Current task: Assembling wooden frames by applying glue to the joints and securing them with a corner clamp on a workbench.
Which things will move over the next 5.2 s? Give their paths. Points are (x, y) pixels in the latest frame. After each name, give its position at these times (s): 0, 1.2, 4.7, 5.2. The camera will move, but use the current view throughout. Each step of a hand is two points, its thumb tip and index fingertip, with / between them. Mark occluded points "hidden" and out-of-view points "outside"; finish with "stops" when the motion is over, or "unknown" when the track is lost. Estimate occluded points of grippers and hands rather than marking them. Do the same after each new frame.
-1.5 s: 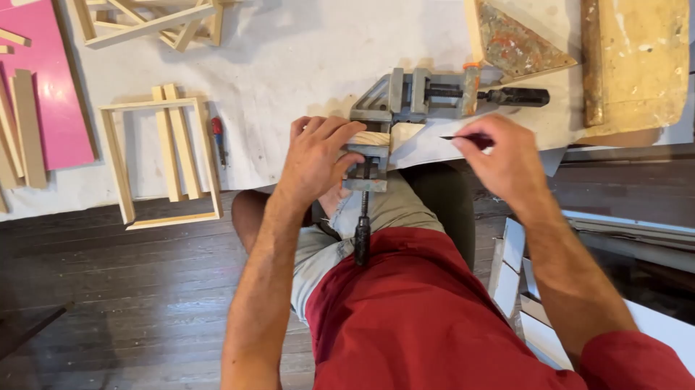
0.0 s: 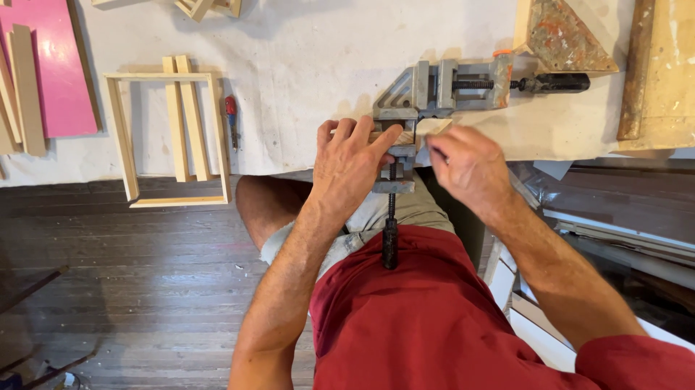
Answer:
rectangular wooden frame: (168, 139) (168, 139) (168, 139) (194, 146)
left hand: (391, 156)/(396, 130) (392, 157)/(397, 132) (167, 215)/(180, 230) (127, 168)/(156, 153)

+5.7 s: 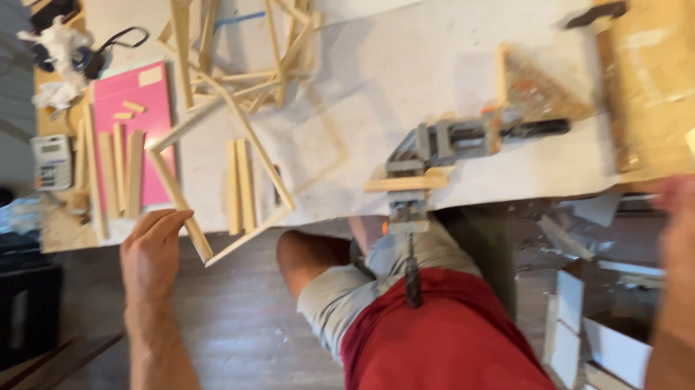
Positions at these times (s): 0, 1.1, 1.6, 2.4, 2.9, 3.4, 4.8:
rectangular wooden frame: (220, 175) (374, 128) (377, 126) stops
paint-stained triangular block: (532, 92) (532, 92) (529, 81) (466, 102) (400, 153) (411, 141) (399, 150)
left hand: (181, 220)/(190, 214) (385, 173)/(384, 169) (395, 196)/(393, 164) (328, 163)/(325, 147) (325, 166)/(323, 148) (355, 154)/(353, 140) (339, 172)/(344, 167)
right hand: (689, 184)/(663, 186) (510, 174)/(507, 175) (519, 104)/(547, 51) (484, 131)/(464, 72) (433, 162)/(383, 133) (446, 95)/(450, 74) (405, 174)/(389, 127)

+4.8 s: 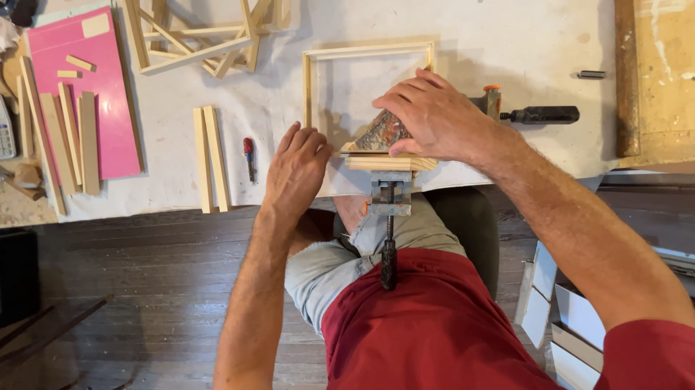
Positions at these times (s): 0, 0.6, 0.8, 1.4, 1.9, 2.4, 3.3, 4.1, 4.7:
rectangular wooden frame: (369, 100) (371, 100) (370, 103) (374, 130) (373, 128) (374, 122) (379, 115) (377, 101) (366, 119)
gray metal corner clamp: (395, 175) (395, 175) (425, 139) (446, 142) (445, 143) (445, 133) (451, 138) (452, 138) (442, 144)
paint-stained triangular block: (389, 130) (413, 112) (414, 109) (420, 113) (418, 114) (417, 112) (425, 113) (430, 118) (413, 130)
mitered wooden spacer block: (389, 164) (387, 162) (394, 163) (442, 164) (441, 165) (439, 156) (440, 151) (432, 163) (422, 173)
left hand: (322, 152)/(327, 147) (425, 139)/(397, 103) (431, 140)/(398, 105) (441, 136)/(403, 114) (440, 138)/(399, 115) (437, 134)/(400, 112) (443, 132)/(400, 108) (444, 150)/(415, 104) (431, 148)/(399, 110)
right hand: (395, 157)/(379, 103) (405, 170)/(413, 156) (421, 169)/(423, 156) (468, 258)/(501, 232) (500, 245)/(478, 255) (479, 241)/(463, 254) (460, 239)/(449, 260) (403, 239)/(414, 231) (533, 112)/(536, 89)

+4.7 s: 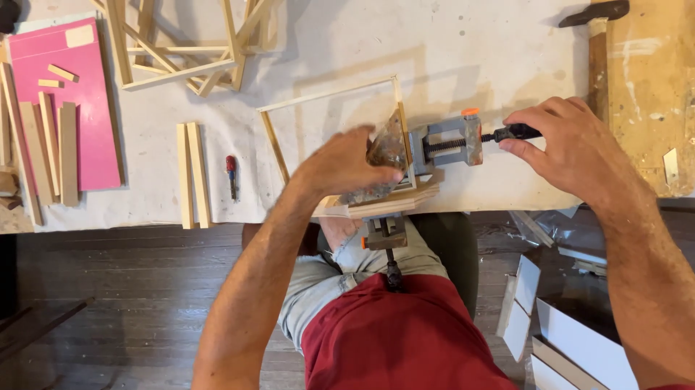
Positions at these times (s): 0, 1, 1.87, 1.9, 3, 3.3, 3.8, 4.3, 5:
rectangular wooden frame: (341, 145) (339, 150) (335, 163) (334, 164) (334, 153) (337, 162) (333, 146) (341, 137) (341, 149)
gray metal corner clamp: (415, 173) (415, 177) (409, 186) (408, 186) (405, 185) (410, 192) (402, 172) (412, 147) (404, 151)
paint-stained triangular block: (388, 157) (378, 173) (372, 182) (371, 183) (379, 161) (386, 171) (379, 147) (380, 117) (378, 133)
mitered wooden spacer block: (393, 203) (390, 206) (384, 218) (384, 218) (384, 213) (389, 220) (381, 201) (414, 163) (412, 166)
left hand: (402, 178)/(376, 135) (398, 138)/(396, 102) (392, 150)/(384, 113) (391, 150)/(384, 113) (398, 190)/(369, 148) (407, 200)/(371, 151) (394, 172)/(370, 138) (408, 181)/(405, 136) (359, 212)/(405, 162)
right hand: (504, 145)/(509, 121) (500, 153)/(508, 127) (482, 141)/(497, 147) (481, 146)/(494, 138) (488, 151)/(516, 132) (485, 163)/(511, 159) (492, 191)/(512, 170) (447, 251)/(433, 258) (443, 250)/(459, 244)

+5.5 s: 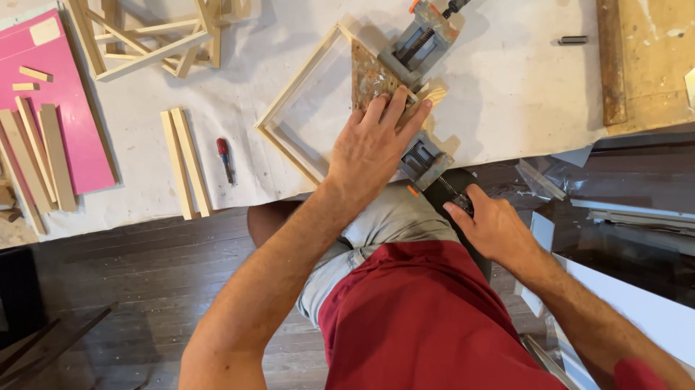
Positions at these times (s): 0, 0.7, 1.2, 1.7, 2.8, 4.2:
rectangular wooden frame: (338, 108) (339, 106) (354, 95) (373, 95) (353, 72) (338, 86)
gray metal corner clamp: (407, 106) (406, 106) (400, 105) (393, 107) (406, 102) (405, 104)
paint-stained triangular block: (374, 82) (374, 79) (391, 74) (406, 76) (394, 77) (388, 84)
mitered wooden spacer block: (415, 117) (408, 119) (417, 117) (410, 128) (390, 125) (373, 136)
left hand: (399, 147)/(425, 103) (400, 132)/(404, 127) (407, 133)/(407, 124) (408, 157)/(392, 103) (381, 145)/(381, 73) (323, 150)/(325, 155)
right hand: (450, 207)/(466, 203) (452, 204)/(466, 194) (449, 198)/(434, 211) (435, 206)/(426, 217) (419, 109)/(434, 90) (425, 199)/(402, 193)

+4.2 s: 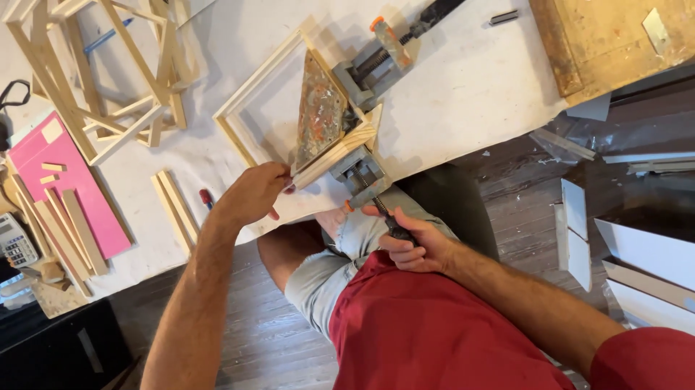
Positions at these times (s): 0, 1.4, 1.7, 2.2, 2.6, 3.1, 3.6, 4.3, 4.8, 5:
rectangular wooden frame: (289, 117) (286, 130) (286, 128) (286, 129) (288, 129) (297, 75) (339, 101) (324, 117) (296, 125) (290, 121)
gray metal corner clamp: (353, 119) (352, 113) (353, 112) (352, 113) (352, 113) (357, 110) (385, 160) (378, 172) (360, 160) (356, 149)
paint-stained triangular block: (319, 110) (319, 110) (319, 110) (319, 110) (319, 110) (327, 91) (365, 129) (352, 145) (328, 142) (323, 137)
mitered wooden spacer block: (335, 155) (334, 153) (333, 152) (337, 152) (335, 154) (320, 137) (336, 165) (331, 183) (320, 184) (321, 176)
left hand: (287, 180)/(294, 183) (292, 191)/(301, 183) (296, 190)/(306, 178) (298, 190)/(307, 175) (300, 190)/(307, 177) (279, 183)/(288, 179) (344, 255)/(347, 255) (347, 264)/(353, 256) (364, 260)/(363, 253) (370, 249)/(369, 244)
right hand: (397, 206)/(372, 205) (396, 229)/(407, 207) (398, 216)/(409, 225) (381, 139)/(362, 112) (381, 125)/(363, 108) (446, 43)/(458, 1) (483, 164)/(506, 153) (454, 173)/(486, 162) (501, 47)/(505, 13) (496, 15)/(501, 13)

